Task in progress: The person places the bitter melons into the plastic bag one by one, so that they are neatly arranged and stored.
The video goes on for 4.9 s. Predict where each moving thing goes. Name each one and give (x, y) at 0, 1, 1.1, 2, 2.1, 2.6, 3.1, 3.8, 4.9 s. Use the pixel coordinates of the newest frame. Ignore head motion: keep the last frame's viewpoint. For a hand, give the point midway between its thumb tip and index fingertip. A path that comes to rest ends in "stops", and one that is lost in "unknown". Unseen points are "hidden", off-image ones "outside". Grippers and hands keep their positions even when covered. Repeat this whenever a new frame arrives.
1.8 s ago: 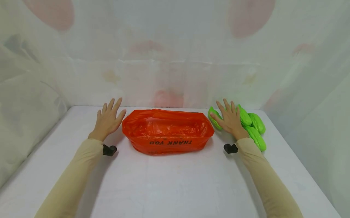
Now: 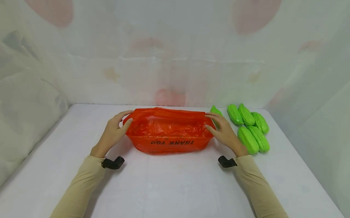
left hand: (128, 116) (129, 122) (128, 122) (129, 123) stops
right hand: (202, 121) (201, 125) (201, 125) (200, 126) (200, 126) (201, 125) (208, 120) (213, 116) (213, 116)

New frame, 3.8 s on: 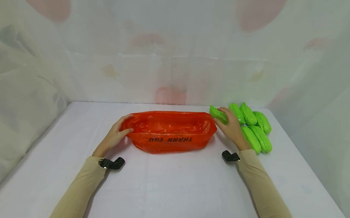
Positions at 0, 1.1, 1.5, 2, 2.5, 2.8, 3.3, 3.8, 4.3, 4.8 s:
green bitter melon: (219, 116) (219, 115) (220, 114) (220, 113) (219, 111) (217, 109) (211, 106) (202, 107) (192, 109) (183, 111)
right hand: (213, 114) (214, 114) (215, 114) (216, 112) (213, 108) (211, 106) (205, 103) (196, 104) (185, 106) (176, 108)

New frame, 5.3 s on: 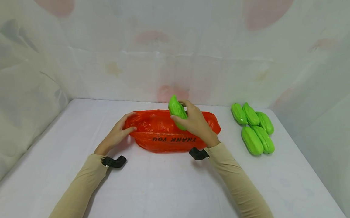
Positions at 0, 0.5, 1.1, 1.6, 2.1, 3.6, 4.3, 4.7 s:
green bitter melon: (178, 113) (169, 116) (158, 116) (151, 119) (151, 123) (147, 126) stops
right hand: (170, 109) (161, 113) (151, 114) (146, 118) (145, 120) (144, 124) (153, 122) (158, 122)

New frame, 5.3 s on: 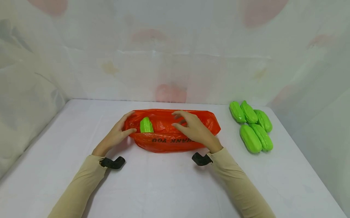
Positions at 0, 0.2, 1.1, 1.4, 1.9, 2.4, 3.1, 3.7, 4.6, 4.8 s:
right hand: (169, 121) (173, 120) (189, 121) (193, 123) (200, 125) (211, 122) (223, 119) (228, 122) (239, 125) (240, 127)

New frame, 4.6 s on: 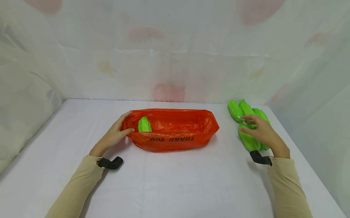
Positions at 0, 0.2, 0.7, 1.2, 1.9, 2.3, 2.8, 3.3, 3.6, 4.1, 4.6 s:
green bitter melon: (249, 137) (249, 137) (248, 137) (246, 138) (245, 138) (240, 137) (237, 136) (238, 135) (237, 132) (234, 129) (233, 126)
right hand: (238, 124) (239, 126) (238, 130) (237, 133) (235, 133) (230, 132) (229, 131) (229, 132) (229, 129) (228, 125) (226, 122)

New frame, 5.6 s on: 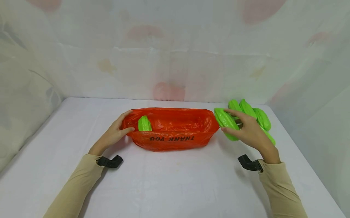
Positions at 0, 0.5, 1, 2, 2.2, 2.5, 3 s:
green bitter melon: (227, 124) (219, 125) (208, 123) (188, 119) (185, 119) (179, 119) (170, 117)
right hand: (220, 119) (211, 121) (201, 119) (180, 115) (177, 116) (170, 115) (162, 113)

